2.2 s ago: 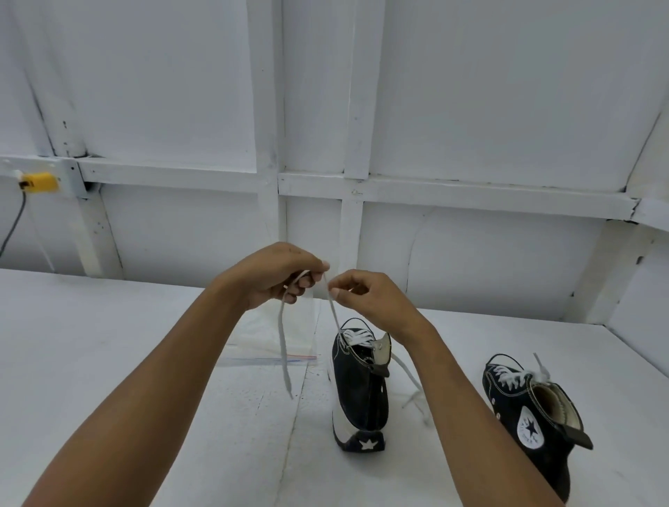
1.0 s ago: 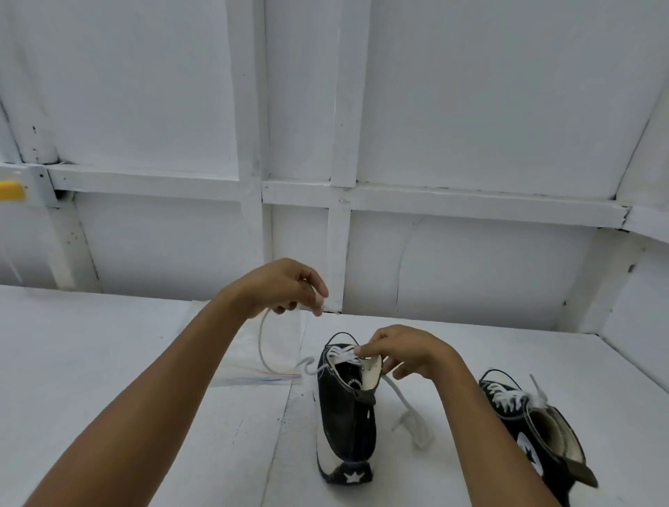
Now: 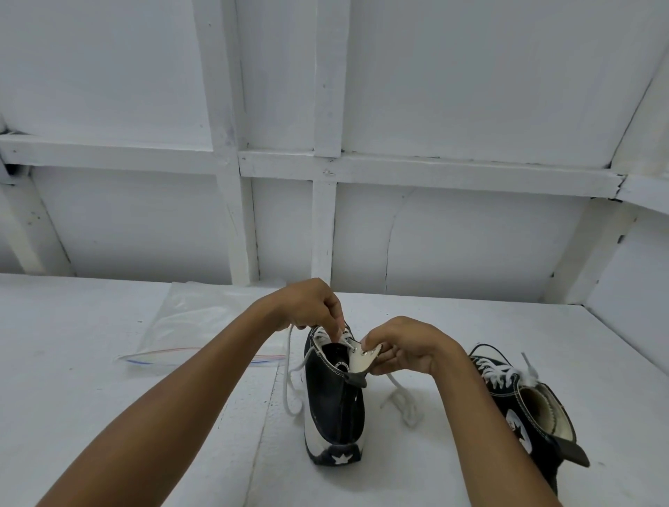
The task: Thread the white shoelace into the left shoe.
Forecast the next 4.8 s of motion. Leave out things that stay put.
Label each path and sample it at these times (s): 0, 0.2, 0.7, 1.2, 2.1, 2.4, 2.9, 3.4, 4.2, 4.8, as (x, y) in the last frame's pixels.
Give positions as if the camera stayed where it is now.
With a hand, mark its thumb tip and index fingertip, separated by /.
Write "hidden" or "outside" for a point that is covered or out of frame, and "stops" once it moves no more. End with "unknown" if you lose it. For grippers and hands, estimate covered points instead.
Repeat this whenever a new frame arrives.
white shoelace: (326, 340) (314, 349) (335, 334) (334, 335) (337, 338) (336, 336) (346, 311) (332, 297) (327, 336) (320, 337)
left hand: (335, 337)/(338, 333) (340, 346)/(342, 340) (333, 311)/(331, 319) (329, 309)/(330, 310) (329, 330)/(335, 323) (349, 314)/(348, 324) (368, 251)/(351, 263) (310, 305)/(298, 306) (317, 340)/(315, 351) (308, 337)/(314, 352)
right hand: (365, 351)/(361, 353) (358, 340)/(357, 352) (390, 308)/(389, 308) (373, 307)/(380, 321) (363, 343)/(362, 348) (358, 313)/(368, 334) (399, 238)/(412, 265) (407, 235)/(416, 244) (337, 339)/(333, 339) (338, 341)/(330, 343)

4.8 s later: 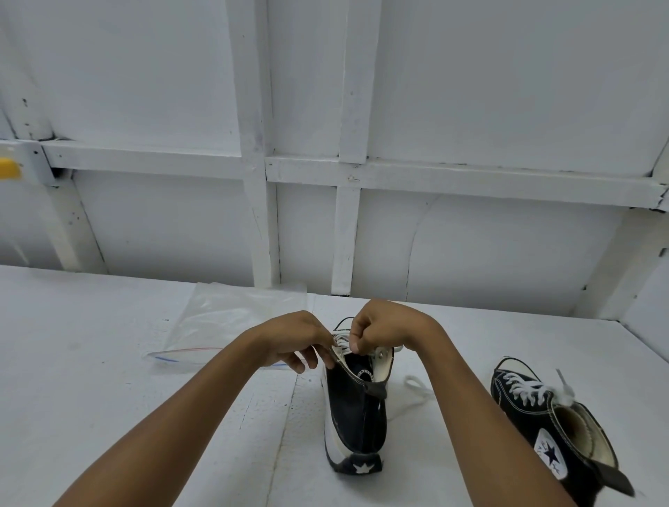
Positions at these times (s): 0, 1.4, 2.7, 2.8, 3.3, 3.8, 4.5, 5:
white shoelace: (343, 343) (344, 342) (356, 340) (354, 342) (352, 345) (355, 347) (357, 341) (355, 340)
left hand: (330, 342)/(336, 358) (327, 356)/(339, 358) (312, 307)/(310, 323) (312, 301)/(302, 308) (324, 374)/(309, 387) (319, 277)/(320, 294) (345, 155)/(315, 182) (345, 193)/(347, 198)
right hand: (360, 348)/(352, 349) (365, 347)/(366, 346) (369, 316)/(370, 301) (364, 321)/(365, 305) (382, 341)/(376, 351) (389, 290)/(399, 307) (423, 144)/(426, 166) (410, 229)/(414, 231)

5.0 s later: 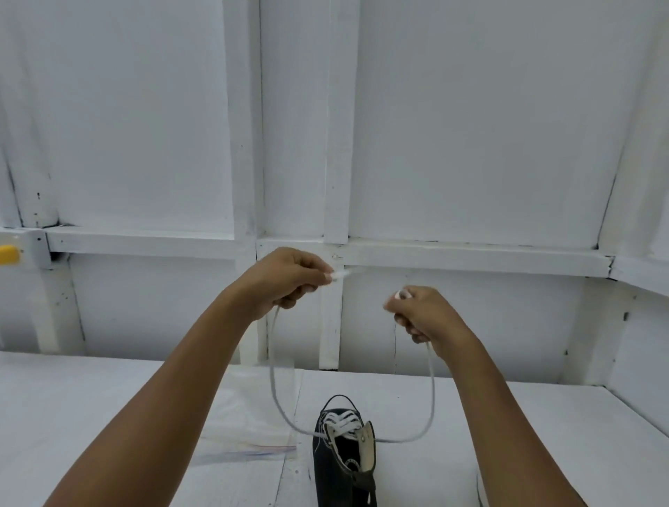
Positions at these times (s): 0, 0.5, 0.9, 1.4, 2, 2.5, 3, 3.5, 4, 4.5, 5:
white shoelace: (342, 423) (343, 422) (336, 432) (329, 438) (345, 427) (350, 425) (353, 431) (349, 428) (371, 395) (363, 383) (347, 425)
black high-top sneaker: (344, 465) (344, 465) (344, 500) stops
left hand: (328, 278)/(329, 282) (341, 396)/(338, 400) (349, 434)/(349, 417) (356, 437)/(355, 419) (348, 393)/(336, 406) (359, 402)/(356, 406) (343, 424)/(350, 415) (351, 398)/(356, 401) (389, 346)/(390, 370) (357, 382)/(345, 391) (329, 426)/(322, 442)
right hand: (389, 308)/(392, 309) (355, 401)/(371, 419) (379, 433)/(378, 446) (376, 429)/(374, 448) (402, 396)/(401, 395) (402, 393)/(412, 405) (373, 436)/(373, 452) (371, 442)/(366, 455) (403, 315)/(415, 344) (408, 310)/(422, 328) (354, 408)/(350, 410)

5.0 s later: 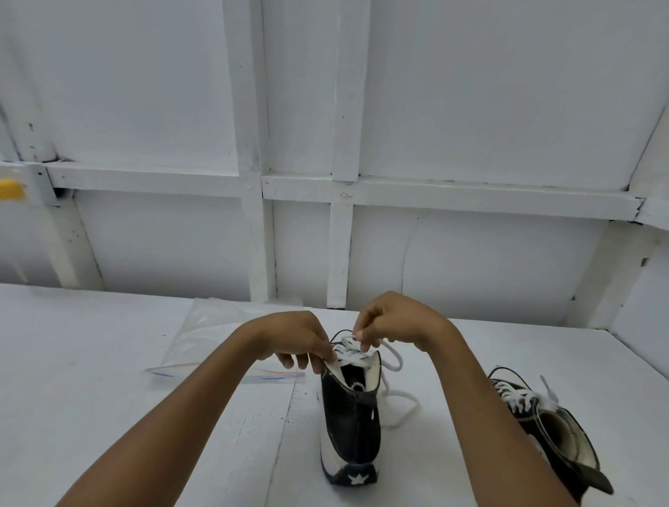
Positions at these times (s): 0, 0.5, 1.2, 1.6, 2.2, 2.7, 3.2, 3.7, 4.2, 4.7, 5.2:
white shoelace: (353, 353) (340, 351) (350, 354) (351, 356) (349, 358) (353, 359) (349, 356) (341, 356) (340, 361) (342, 358) (359, 357)
left hand: (336, 354)/(330, 367) (332, 352)/(334, 370) (285, 300)/(277, 308) (319, 355)/(321, 364) (322, 373)/(324, 386) (322, 207)/(328, 221) (336, 239)/(336, 240) (357, 352)/(357, 345) (367, 361)/(368, 351) (369, 360)/(370, 350) (350, 356)/(357, 334)
right hand: (361, 338)/(357, 340) (348, 363)/(351, 362) (353, 321)/(353, 323) (354, 337)/(359, 329) (377, 363)/(381, 388) (415, 205)/(416, 224) (394, 265)/(398, 270) (375, 350)/(382, 364) (383, 355)/(383, 368) (392, 355)/(392, 363) (386, 362)/(390, 378)

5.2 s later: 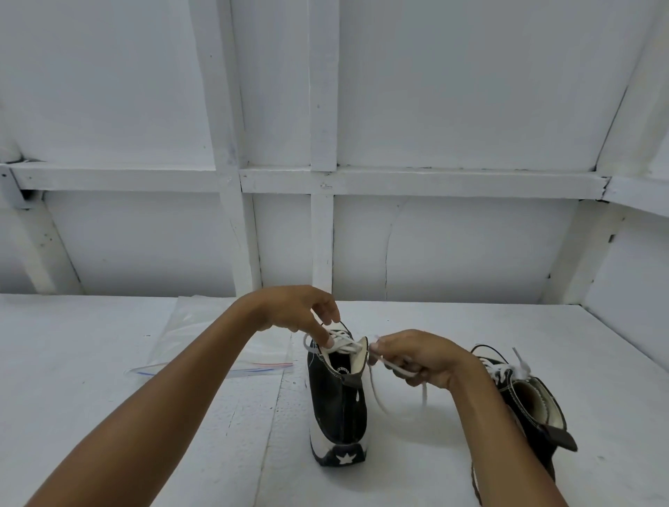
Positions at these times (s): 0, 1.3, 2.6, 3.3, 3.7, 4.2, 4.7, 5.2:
white shoelace: (344, 343) (338, 339) (321, 347) (312, 346) (316, 340) (326, 348) (331, 358) (328, 407)
left hand: (334, 342)/(341, 321) (321, 348)/(321, 341) (311, 338)/(321, 330) (310, 347)/(314, 355) (290, 292)/(281, 301) (299, 349)/(295, 361) (290, 301)/(285, 322) (337, 355)/(346, 357)
right hand: (369, 346)/(374, 360) (362, 337)/(367, 352) (331, 345)/(328, 344) (321, 346)/(326, 348) (330, 299)/(376, 315) (356, 327)/(362, 362) (384, 300)/(397, 315) (355, 355)/(353, 362)

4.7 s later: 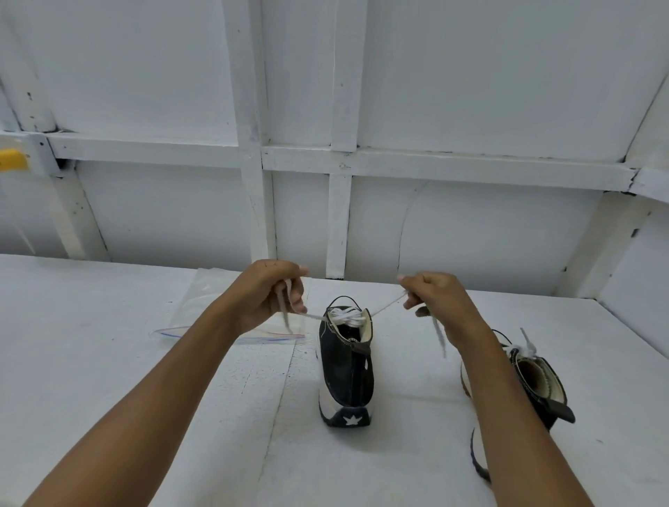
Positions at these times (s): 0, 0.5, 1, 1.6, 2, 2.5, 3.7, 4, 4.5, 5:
white shoelace: (347, 316) (342, 358) (342, 358) (342, 358) (342, 358) (342, 358) (389, 217) (384, 228) (374, 224) (379, 225)
black high-top sneaker: (346, 366) (348, 370) (349, 372) (354, 361) (355, 344) stops
left hand: (306, 273)/(301, 292) (349, 327)/(357, 329) (356, 322)/(343, 317) (346, 299)/(337, 303) (347, 293)/(343, 296) (350, 289)/(340, 287) (373, 245)/(370, 254) (361, 260)/(362, 264) (362, 243)/(361, 243) (331, 230)/(345, 245)
right hand: (397, 278)/(409, 293) (366, 328)/(364, 333) (359, 336)/(364, 337) (364, 299)/(373, 304) (371, 290)/(374, 296) (363, 286)/(374, 288) (368, 205)/(362, 229) (358, 247)/(361, 266) (367, 246)/(370, 247) (383, 243)/(372, 254)

